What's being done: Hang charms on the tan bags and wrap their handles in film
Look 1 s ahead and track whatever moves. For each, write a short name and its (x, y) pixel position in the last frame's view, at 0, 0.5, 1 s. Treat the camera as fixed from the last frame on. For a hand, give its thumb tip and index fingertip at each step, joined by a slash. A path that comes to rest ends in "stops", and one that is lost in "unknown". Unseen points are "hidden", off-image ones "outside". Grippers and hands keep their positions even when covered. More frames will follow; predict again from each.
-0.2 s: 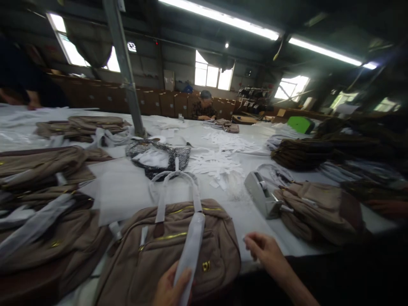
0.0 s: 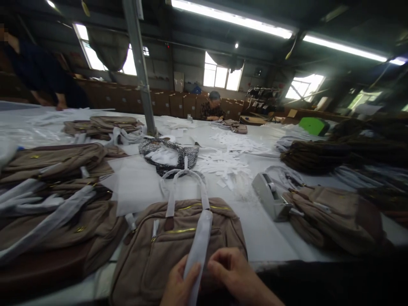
right hand: (210, 264)/(209, 273) (201, 259)/(208, 270) (205, 260)/(208, 264)

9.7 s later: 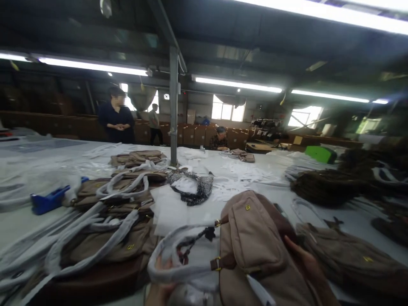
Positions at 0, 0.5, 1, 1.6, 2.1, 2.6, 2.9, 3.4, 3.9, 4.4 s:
tan handbag: (261, 251) (259, 274) (227, 258) (221, 258) (218, 275) (223, 269) (221, 264) (215, 260) (212, 259) (226, 243)

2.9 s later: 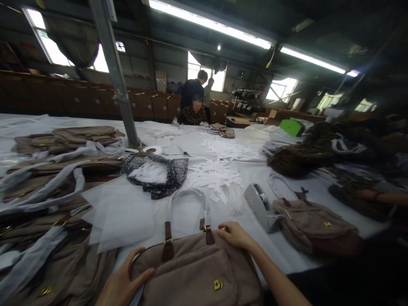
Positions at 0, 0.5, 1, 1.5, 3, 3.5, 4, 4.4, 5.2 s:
tan handbag: (194, 274) (187, 270) (185, 267) (202, 243) hidden hidden hidden hidden hidden
narrow white strip: hidden hidden hidden hidden (216, 173) (209, 183) (200, 193) (193, 203) (194, 196)
left hand: (148, 266)/(143, 250) (206, 232)/(204, 230) (204, 233)/(205, 239) (190, 197)/(188, 184) (198, 184)/(192, 189) unknown
right hand: (220, 231)/(219, 230) (211, 234)/(201, 227) (211, 234)/(205, 231) (217, 222)/(210, 214) (219, 178)/(217, 185) unknown

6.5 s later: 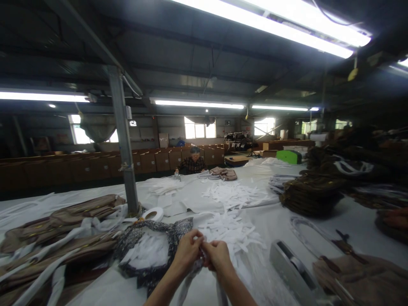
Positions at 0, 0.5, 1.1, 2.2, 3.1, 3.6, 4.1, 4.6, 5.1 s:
narrow white strip: (201, 245) (201, 246) (202, 243) (192, 262) (192, 262) (192, 262) (192, 262) (192, 262) hidden
left hand: (204, 237)/(203, 241) (204, 233)/(202, 241) (202, 230)/(200, 233) outside outside outside outside outside outside
right hand: (201, 239)/(204, 250) (201, 242)/(202, 250) (203, 241)/(203, 244) outside outside outside outside outside outside

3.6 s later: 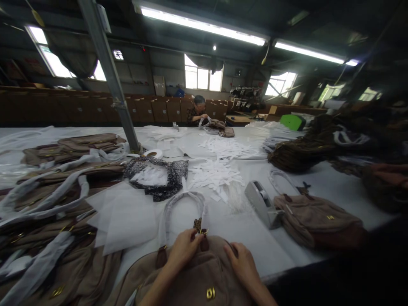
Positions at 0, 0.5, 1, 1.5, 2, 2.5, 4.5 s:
tan handbag: (188, 276) (195, 265) (190, 268) (183, 268) (183, 267) (183, 271) hidden
left hand: (201, 234)/(199, 236) (207, 236)/(200, 230) (203, 236)/(205, 230) (203, 229)/(205, 228) (199, 227)/(197, 228) (200, 225)/(203, 224) unknown
right hand: (227, 246)/(226, 248) (238, 235)/(235, 234) (213, 238)/(202, 220) (206, 232)/(207, 231) (203, 233)/(197, 232) (205, 225)/(202, 221) (247, 218)/(245, 222)

